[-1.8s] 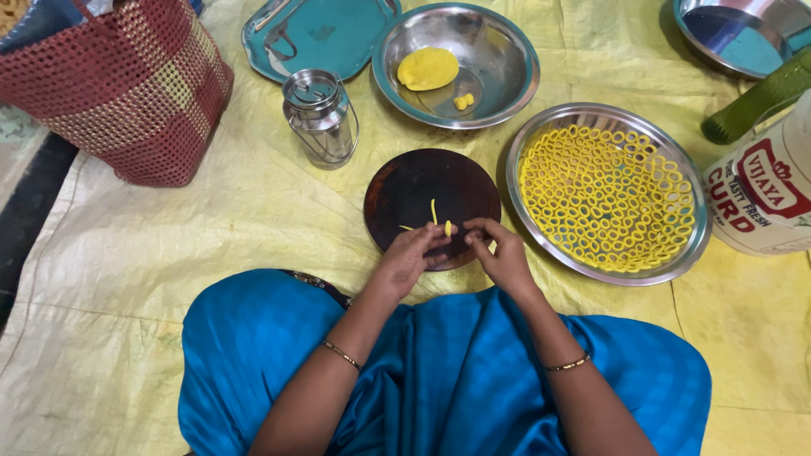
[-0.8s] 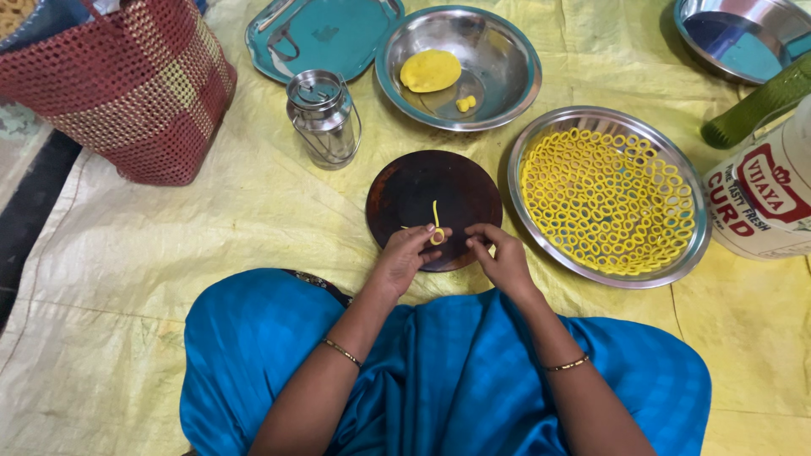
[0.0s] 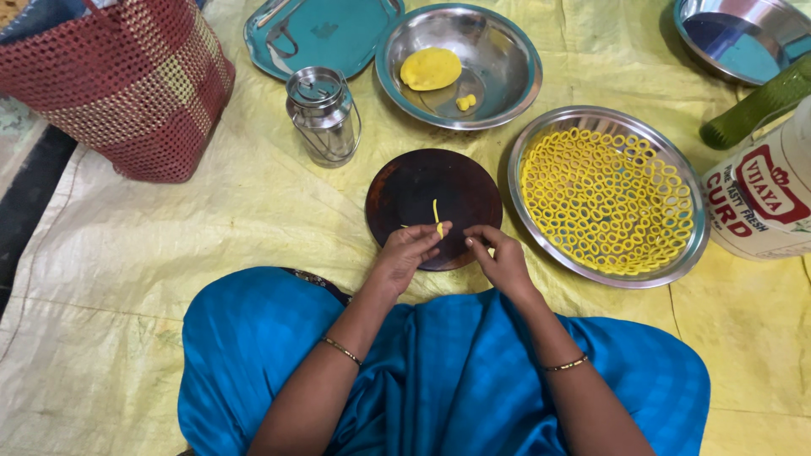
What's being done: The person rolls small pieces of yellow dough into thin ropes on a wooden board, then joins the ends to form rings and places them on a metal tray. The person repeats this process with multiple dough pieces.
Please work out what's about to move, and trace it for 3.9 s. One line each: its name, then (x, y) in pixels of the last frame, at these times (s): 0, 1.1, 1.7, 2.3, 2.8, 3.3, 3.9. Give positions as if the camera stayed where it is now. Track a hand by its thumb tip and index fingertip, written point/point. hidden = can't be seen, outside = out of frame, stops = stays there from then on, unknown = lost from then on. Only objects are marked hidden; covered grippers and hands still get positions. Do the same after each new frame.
yellow dough ring: (440, 231) (468, 229) (469, 238) (472, 229) (573, 226) (555, 234) (553, 236)
left hand: (436, 235)/(443, 230) (469, 244)/(474, 232) (476, 254)/(474, 241) (487, 247)/(476, 222) (452, 230)/(446, 214) (446, 233)/(440, 213) (439, 235)/(440, 217)
right hand: (470, 242)/(468, 233) (476, 234)/(474, 225) (479, 240)/(476, 234) (481, 230)/(476, 227) (572, 224)/(574, 220) (553, 233)/(557, 228) (544, 247)/(552, 231)

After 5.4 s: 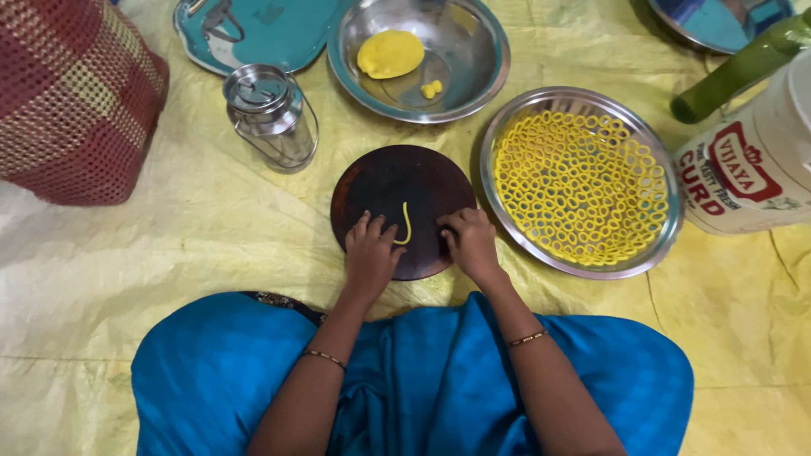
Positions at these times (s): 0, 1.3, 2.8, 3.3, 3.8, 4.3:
yellow dough rope / ring: (408, 233) (419, 222) (418, 216) (417, 214) (431, 211) (419, 216)
left hand: (404, 250)/(394, 226) (410, 232)/(414, 236) (417, 223)/(421, 224) (411, 223)/(415, 228) (411, 232)/(404, 216) (419, 227)/(419, 215)
right hand: (445, 234)/(441, 223) (440, 227)/(435, 215) (426, 223)/(430, 207) (422, 230)/(414, 220) (433, 219)/(431, 211) (438, 206)/(426, 202)

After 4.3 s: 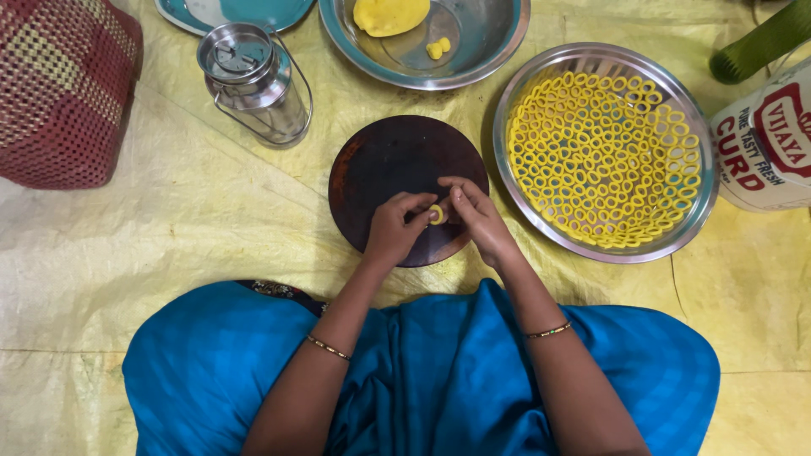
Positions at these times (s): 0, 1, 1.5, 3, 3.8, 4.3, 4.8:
yellow dough rope / ring: (436, 214) (434, 218) (435, 220) (425, 206) (428, 215) (473, 188) (535, 195)
left hand: (433, 213)/(434, 199) (424, 214)/(431, 217) (429, 216)/(433, 220) (421, 208)/(425, 206) (410, 194)/(426, 210) (428, 209)/(425, 195) (417, 213)/(418, 204)
right hand: (455, 190)/(441, 184) (441, 211)/(436, 194) (446, 202)/(441, 189) (458, 190)/(446, 189) (440, 215)/(428, 199) (481, 189)/(482, 180) (535, 197)/(540, 189)

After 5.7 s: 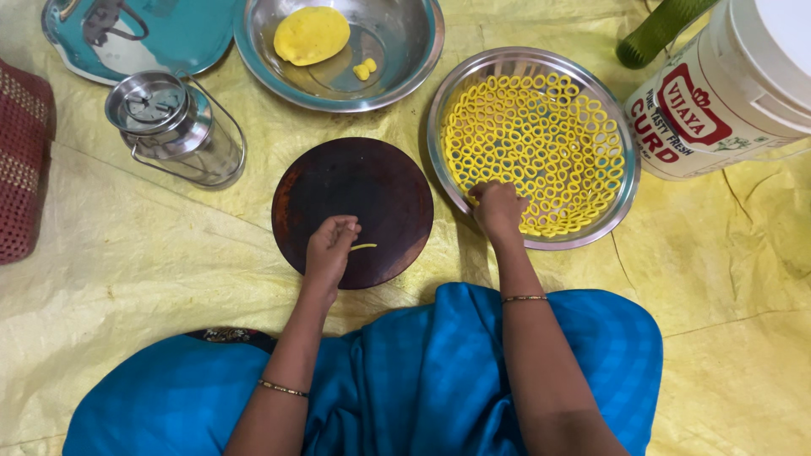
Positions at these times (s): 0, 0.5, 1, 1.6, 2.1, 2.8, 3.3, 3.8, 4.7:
short yellow dough rope / ring: (362, 246) (362, 246) (362, 246) (362, 246) (362, 246) (355, 225) (360, 217) (367, 220) (360, 221)
left hand: (353, 223)/(358, 219) (352, 223)/(355, 218) (340, 219)/(342, 213) (337, 219)/(338, 214) (345, 229)/(339, 219) (345, 214)/(348, 204) (348, 215)/(351, 206) (359, 218)/(354, 212) (353, 215)/(356, 211)
right hand: (481, 206)/(471, 197) (476, 208)/(471, 197) (493, 204)/(477, 192) (494, 204)/(473, 198) (428, 196)/(424, 190) (385, 224)/(378, 211) (380, 217)/(376, 211) (381, 214)/(379, 200) (373, 222)/(371, 216)

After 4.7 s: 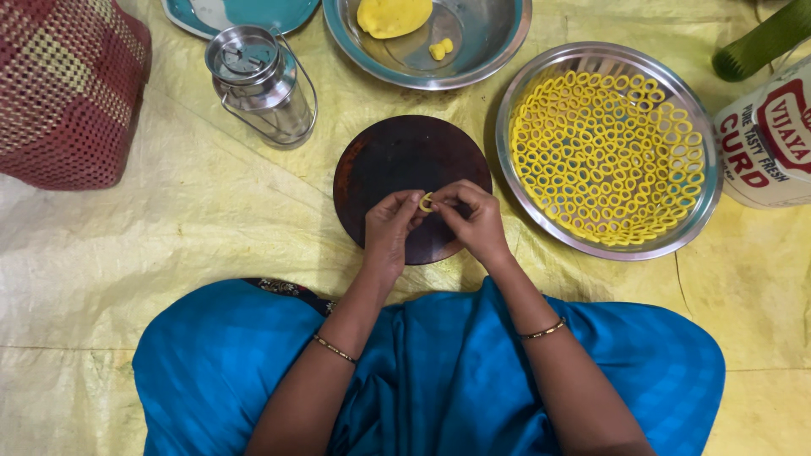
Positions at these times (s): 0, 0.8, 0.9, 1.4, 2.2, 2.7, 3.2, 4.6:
short yellow dough rope / ring: (427, 203) (433, 212) (431, 211) (431, 222) (429, 223) (424, 218) (423, 207) (415, 201)
left hand: (418, 197)/(422, 194) (419, 199)/(428, 201) (422, 201)/(429, 207) (421, 213)/(426, 217) (419, 209)/(430, 217) (418, 208)/(431, 210) (424, 217)/(427, 208) (412, 211)/(417, 202)
right hand: (438, 207)/(436, 201) (437, 209)/(435, 202) (436, 210)/(435, 204) (433, 217)/(428, 210) (435, 215)/(427, 194) (446, 200)/(442, 182) (443, 200)/(440, 187) (446, 201)/(442, 189)

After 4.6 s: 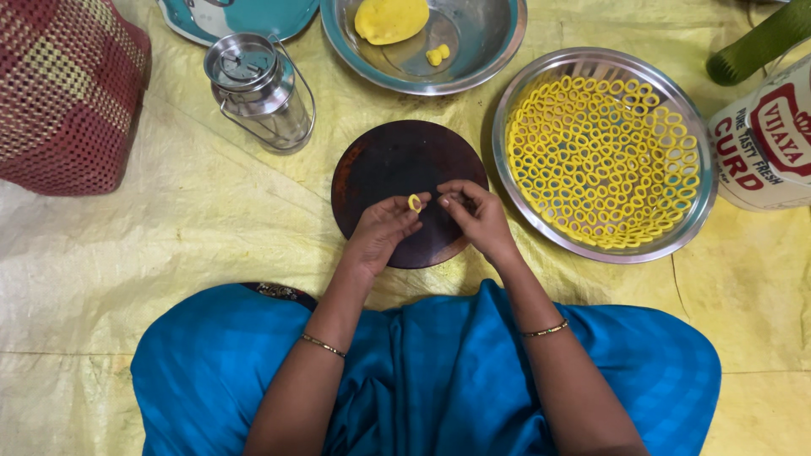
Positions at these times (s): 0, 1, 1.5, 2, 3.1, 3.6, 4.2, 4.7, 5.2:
short yellow dough rope / ring: (414, 203) (411, 216) (411, 209) (416, 204) (418, 219) (414, 225) (417, 228) (437, 216) (527, 173)
left hand: (411, 213)/(416, 204) (403, 199)/(420, 203) (386, 189)/(407, 206) (415, 213)/(419, 203) (418, 225)/(418, 220) (411, 221)/(409, 211) (417, 227)/(410, 223) (435, 215)/(433, 209) (523, 172)/(529, 174)
right hand: (445, 202)/(441, 190) (442, 206)/(438, 193) (434, 220)/(417, 195) (436, 216)/(427, 189) (448, 206)/(446, 196) (444, 210)/(442, 200) (515, 198)/(518, 185) (569, 166)/(574, 167) (662, 136)/(654, 135)

